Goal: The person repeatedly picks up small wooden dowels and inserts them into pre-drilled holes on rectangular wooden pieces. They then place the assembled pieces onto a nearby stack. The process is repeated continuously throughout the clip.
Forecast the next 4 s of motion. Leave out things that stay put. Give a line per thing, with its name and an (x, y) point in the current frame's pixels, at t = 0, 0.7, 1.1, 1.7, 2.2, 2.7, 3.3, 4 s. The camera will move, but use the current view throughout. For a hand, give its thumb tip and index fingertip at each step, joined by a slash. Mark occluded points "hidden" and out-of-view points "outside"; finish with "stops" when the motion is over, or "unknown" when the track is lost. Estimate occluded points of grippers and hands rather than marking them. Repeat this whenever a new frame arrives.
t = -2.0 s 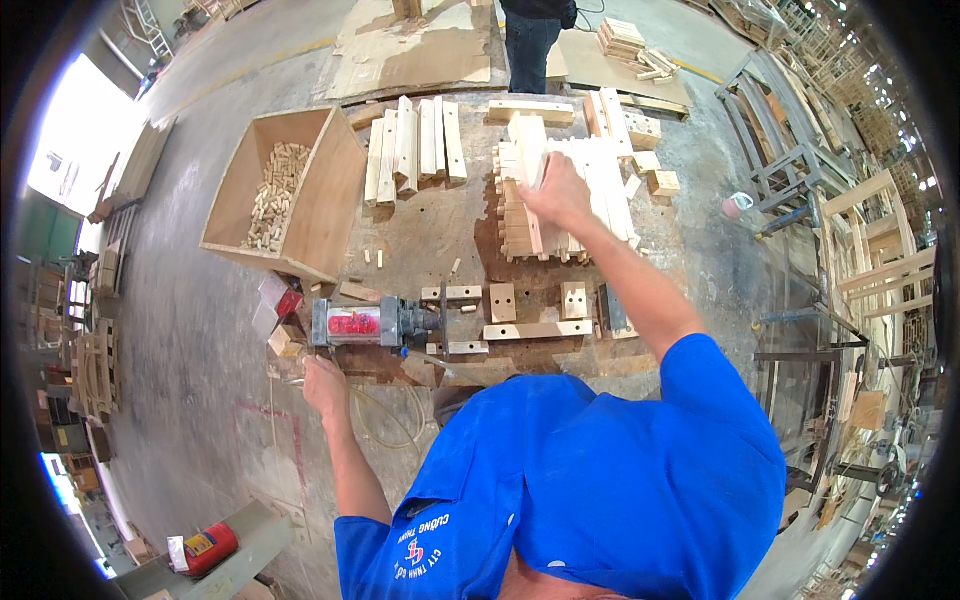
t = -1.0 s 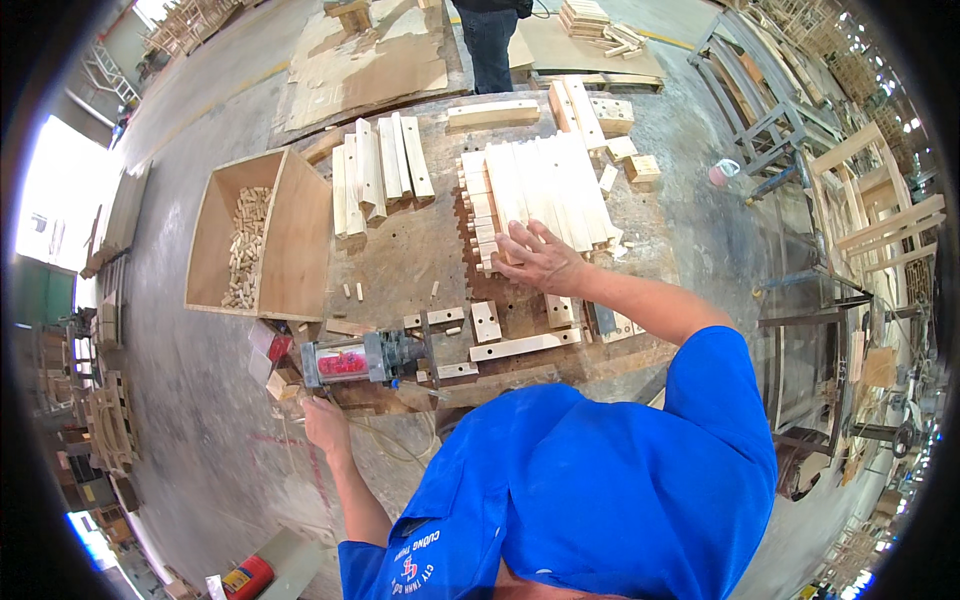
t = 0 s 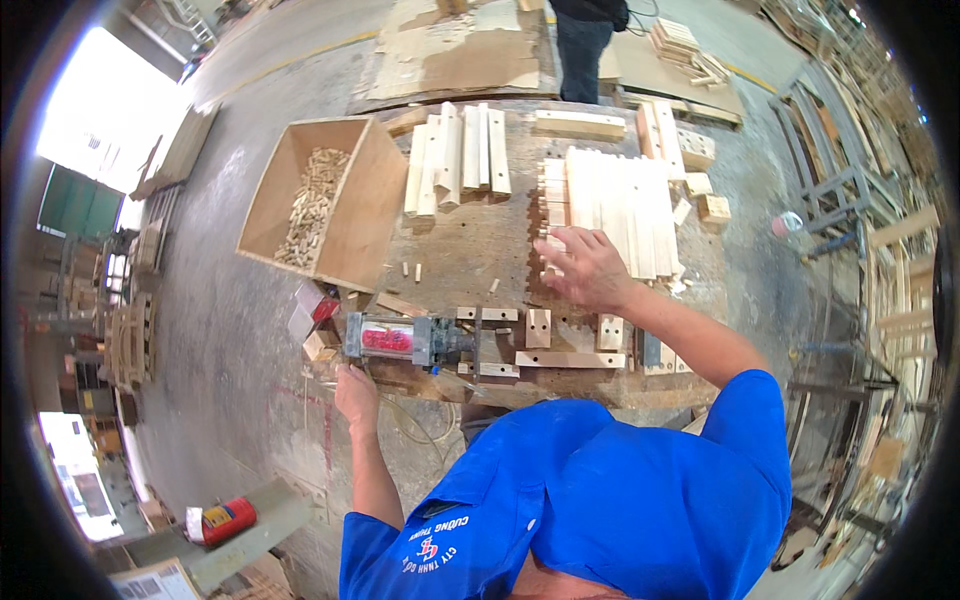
pair of drilled wooden bars: (477, 145) (477, 145) (479, 174) (435, 254) (440, 282) (427, 301) (422, 309) (376, 343)
left hand: (351, 361)/(348, 368) (359, 365)/(358, 370) (359, 365)/(353, 368) (438, 273)/(442, 263) (428, 295)/(442, 283) (417, 316)/(436, 300) (418, 331)/(414, 303) (395, 365)/(379, 330)
right hand: (547, 268)/(539, 235) (477, 190)/(504, 181) (476, 218)/(503, 199) (463, 323)/(471, 276) (460, 307)/(459, 301) (450, 328)/(442, 308) (442, 338)/(435, 313) (414, 382)/(390, 334)

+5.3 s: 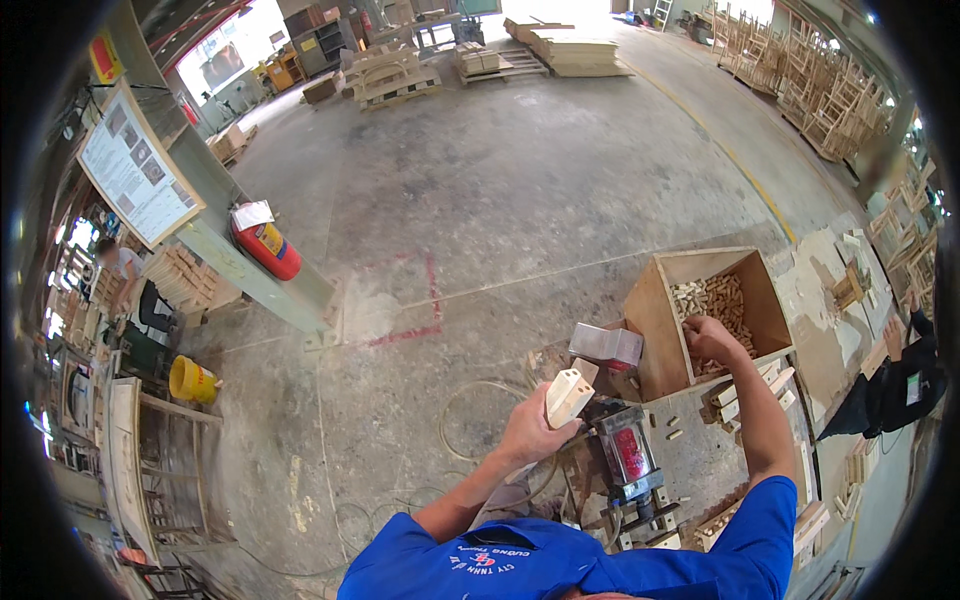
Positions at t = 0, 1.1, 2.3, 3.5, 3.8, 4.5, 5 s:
pair of drilled wooden bars: (567, 402) (591, 459) (632, 546) (634, 522) stops
small wooden dowel: hidden hidden (671, 545) (661, 501) (664, 504) (667, 512) (668, 501)
small wooden dowel: hidden hidden hidden (696, 534) (683, 542) (668, 545) (660, 525)
left hand: (579, 422)/(560, 386) (597, 485)/(597, 443) (612, 562)/(643, 524) (625, 543)/(643, 504) (623, 542)/(643, 503) (625, 549)/(646, 506) (630, 548)/(647, 505)
right hand: (678, 338)/(680, 331) (721, 411)/(704, 397) (670, 554)/(679, 545) (706, 530)/(701, 516) (692, 545)/(686, 538) (668, 555)/(675, 548) (690, 536)/(687, 537)

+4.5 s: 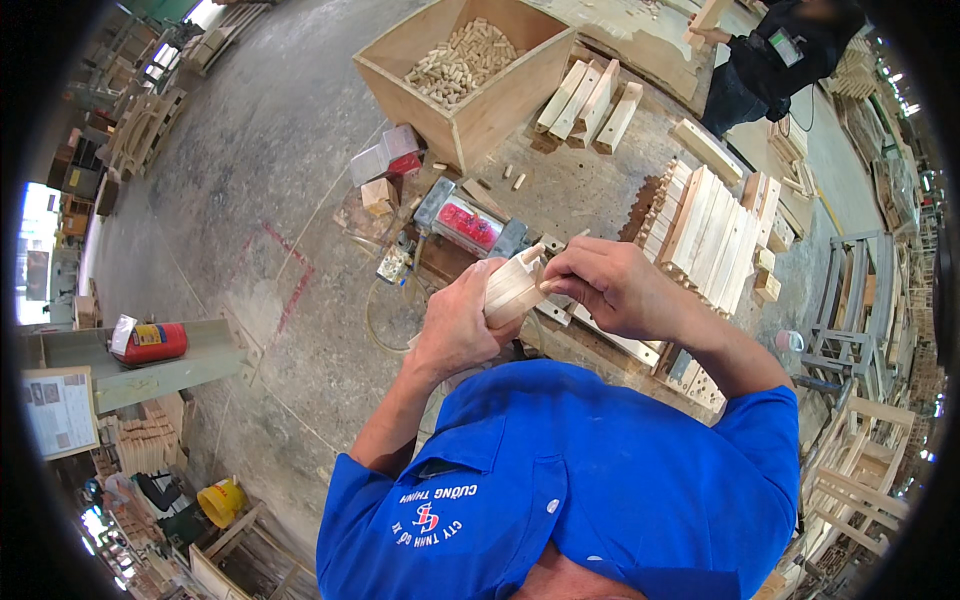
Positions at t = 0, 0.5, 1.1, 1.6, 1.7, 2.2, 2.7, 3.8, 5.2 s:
small wooden dowel: (534, 252) (523, 240) (518, 240) (512, 243) (513, 243) (515, 247) (515, 248) (542, 257) (519, 242)
small wooden dowel: (542, 283) (539, 270) (531, 267) (526, 270) (526, 271) (527, 275) (526, 276) (555, 291) (532, 273)
small wooden dowel: hidden hidden (600, 265) (583, 267) (585, 261) (588, 238) (568, 251) (551, 261) (531, 243)
small wooden dowel: hidden hidden hidden hidden hidden (594, 275) hidden hidden (549, 268)
right hand: (553, 294)/(555, 281) (574, 258)/(575, 263) (602, 250)/(587, 229) (591, 260)/(584, 246) (590, 254)/(583, 239) (589, 241)/(586, 272) (579, 248)/(573, 252) (554, 263)/(554, 247) (553, 267)/(552, 255)

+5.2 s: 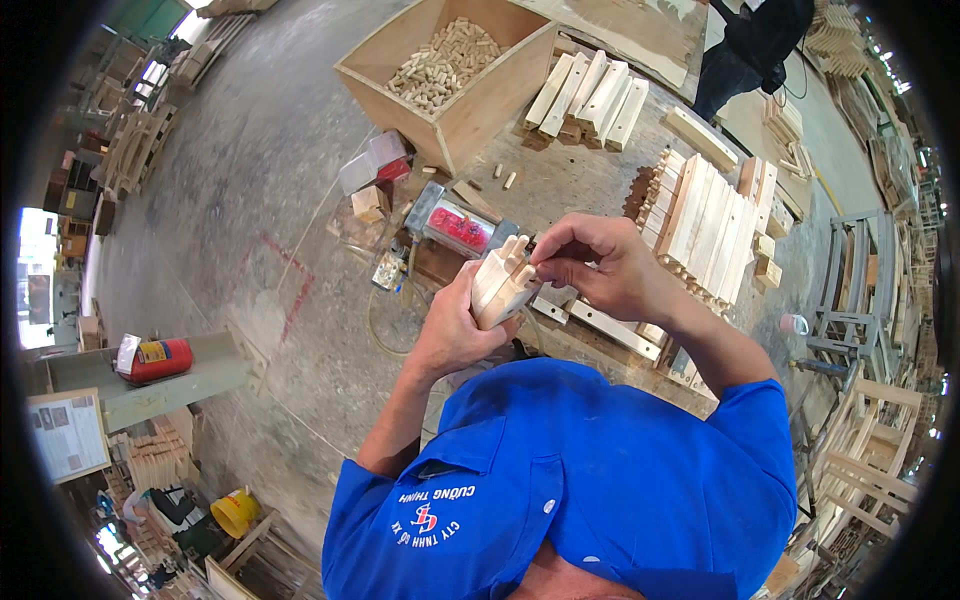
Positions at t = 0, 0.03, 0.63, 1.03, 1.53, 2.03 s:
right hand: (541, 269)/(540, 257) (542, 272)/(540, 260) (546, 265)/(540, 251) (547, 268)/(548, 252) (552, 251)/(549, 225) (539, 272)/(534, 266)

